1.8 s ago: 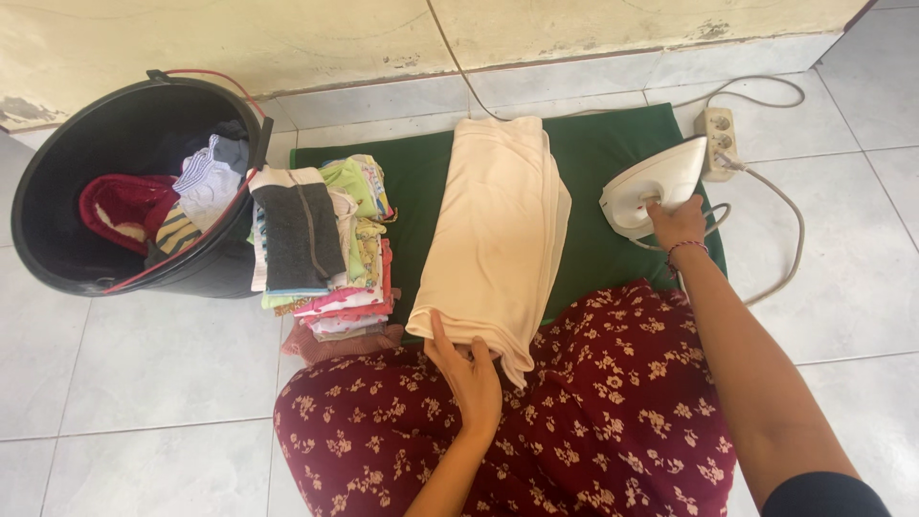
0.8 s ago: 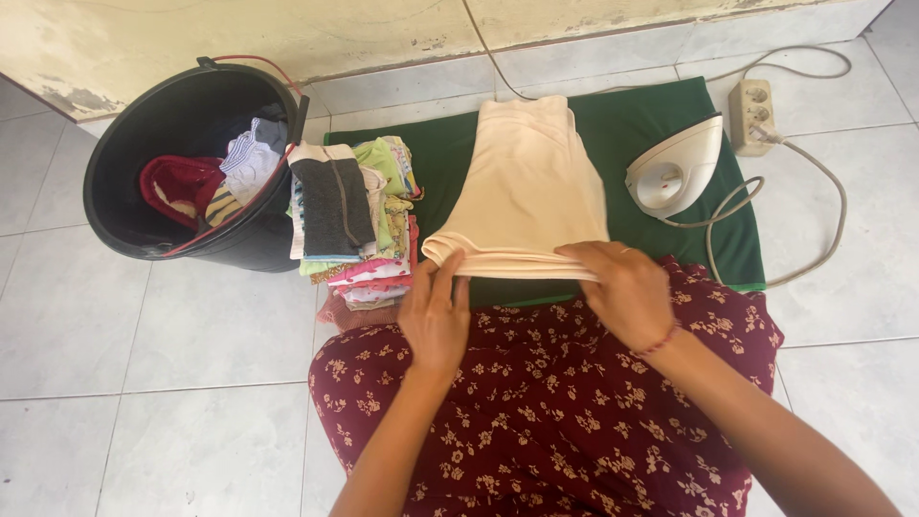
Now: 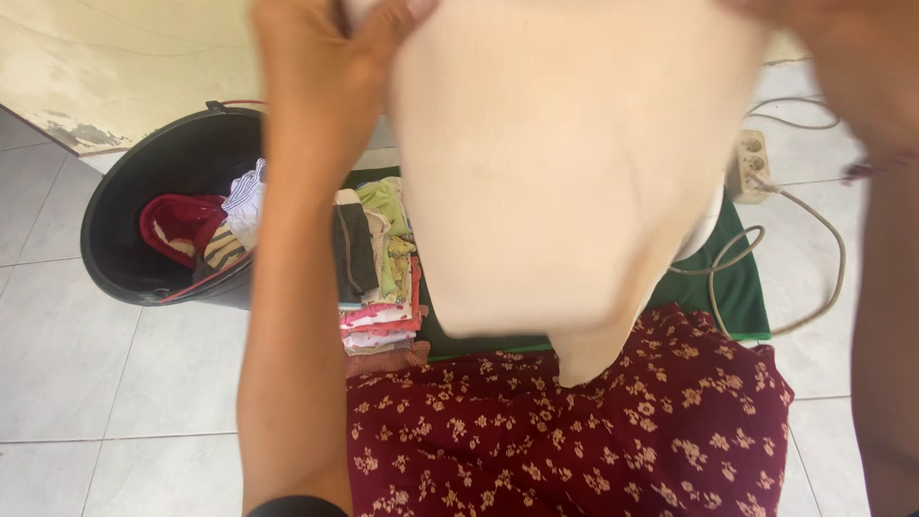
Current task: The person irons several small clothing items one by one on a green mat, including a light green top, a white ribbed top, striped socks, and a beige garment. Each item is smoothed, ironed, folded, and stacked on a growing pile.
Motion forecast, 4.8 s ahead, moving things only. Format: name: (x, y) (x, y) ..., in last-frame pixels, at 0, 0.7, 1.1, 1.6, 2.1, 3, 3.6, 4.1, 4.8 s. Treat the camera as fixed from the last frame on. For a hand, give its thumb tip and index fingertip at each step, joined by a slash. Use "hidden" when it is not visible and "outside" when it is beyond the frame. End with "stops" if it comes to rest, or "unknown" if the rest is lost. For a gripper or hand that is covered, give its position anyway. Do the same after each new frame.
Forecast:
beige garment: (560, 165) (529, 244) (530, 277) (529, 279) (533, 287) (515, 223) (544, 218) (519, 271) (519, 301)
left hand: (421, 4)/outside (473, 144)/(480, 136) (468, 212)/(478, 204) (471, 284)/(464, 286) (477, 281)/(459, 284) (473, 203)/(463, 180) (465, 164)/(464, 138) (459, 222)/(475, 210) (505, 306)/(498, 281)
right hand: (726, 19)/(769, 11) (594, 157)/(590, 146) (592, 218)/(585, 204) (582, 271)/(586, 262) (544, 218)/(546, 196) (580, 188)/(573, 164) (630, 134)/(634, 111) (583, 217)/(582, 210) (516, 298)/(513, 277)

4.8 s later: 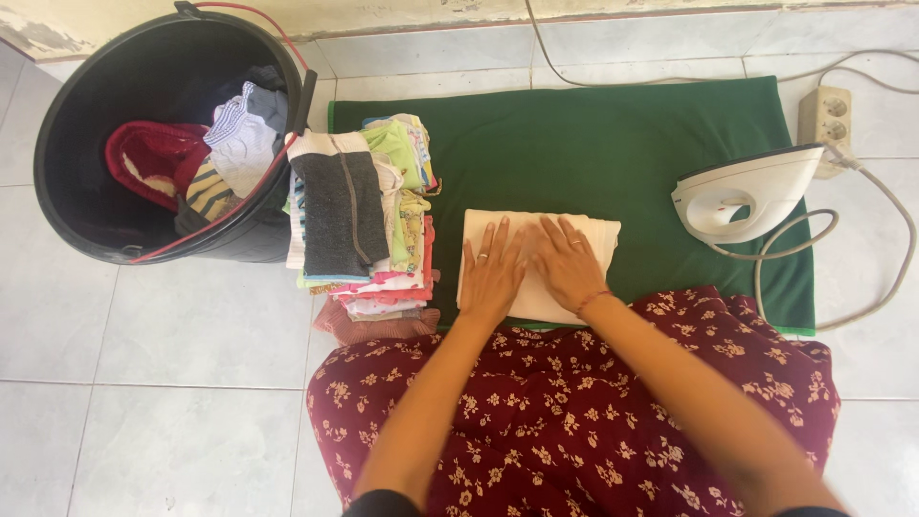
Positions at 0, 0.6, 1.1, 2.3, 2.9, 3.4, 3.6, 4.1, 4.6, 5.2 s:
beige garment: (538, 264) (536, 266) (546, 266) (539, 264) (540, 264) (536, 262) (536, 265) (484, 203) (316, 183) (341, 187)
left hand: (522, 269)/(516, 240) (520, 269)/(507, 232) (496, 255)/(487, 224) (510, 263)/(501, 232) (508, 263)/(502, 233) (490, 256)/(456, 231) (486, 251)/(464, 245) (485, 199)/(470, 200) (300, 262)/(297, 283) (366, 199)/(363, 154)
right hand: (535, 261)/(534, 237) (579, 216)/(585, 223) (521, 275)/(531, 244) (611, 274)/(608, 281) (528, 298)/(529, 292) (584, 283)/(621, 251) (563, 290)/(587, 259) (536, 271)/(474, 283) (367, 171)/(398, 127) (361, 178)/(381, 129)

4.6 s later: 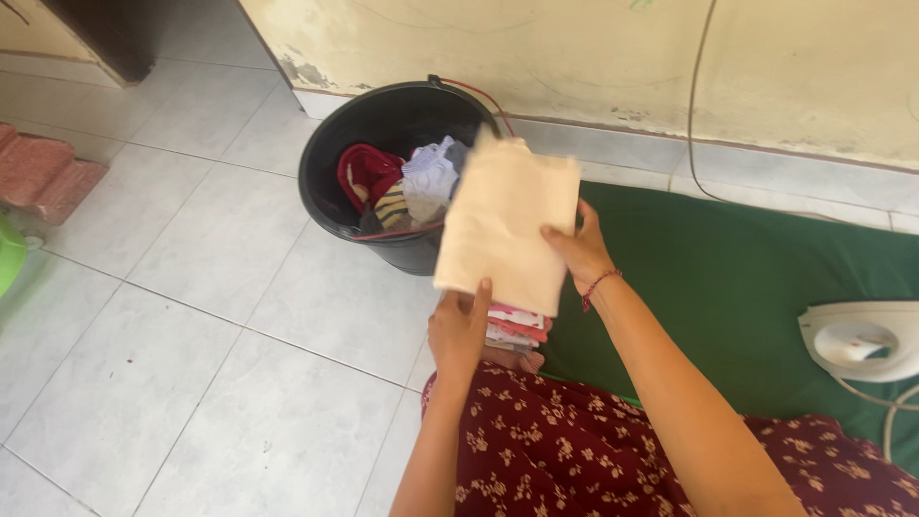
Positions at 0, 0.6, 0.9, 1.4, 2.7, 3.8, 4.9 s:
beige garment: (510, 225) (521, 234) (506, 246) (511, 249) (511, 249) (511, 249) (507, 262)
blue and white striped garment: (429, 175) (429, 175) (429, 175) (429, 175) (414, 172) (765, 298) (633, 321)
left hand: (483, 281)/(470, 297) (534, 249)/(545, 214) (511, 248)/(508, 213) (526, 248)/(518, 219) (518, 251)/(510, 225) (571, 284)/(553, 246) (514, 286)/(492, 252)
right hand: (545, 227)/(575, 201) (538, 231)/(570, 199) (497, 222)/(505, 201) (429, 173)/(424, 172) (430, 160)/(422, 161) (854, 233)/(823, 247) (527, 310)/(534, 308)

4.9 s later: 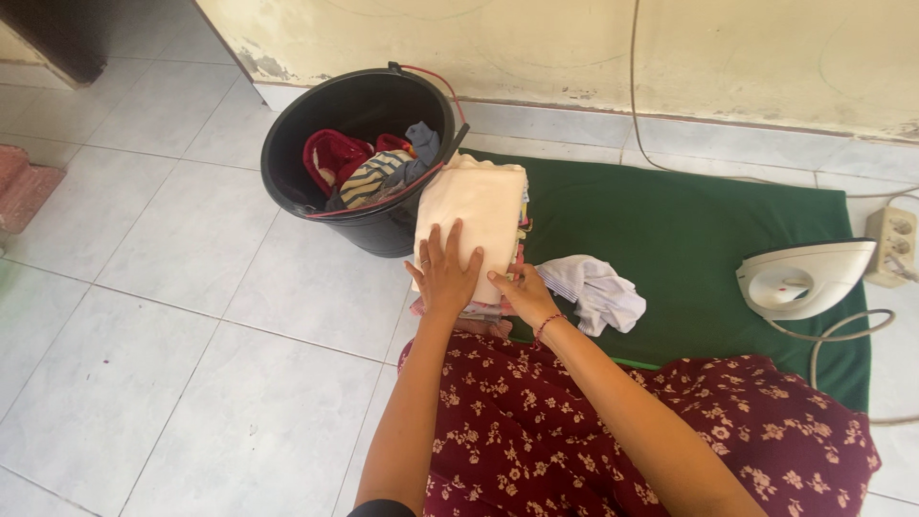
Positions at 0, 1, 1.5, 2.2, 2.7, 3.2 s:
beige garment: (471, 230) (467, 208) (478, 175) (586, 94) (553, 166) (557, 175)
left hand: (480, 253)/(457, 222) (421, 250)/(431, 260) (447, 177)/(441, 173) (480, 244)/(462, 204) (473, 245)/(454, 204) (481, 237)/(454, 200)
right hand: (494, 275)/(501, 274) (493, 200)/(487, 203) (542, 176)/(501, 204) (610, 89)/(605, 79) (580, 189)/(586, 182) (596, 222)/(602, 212)

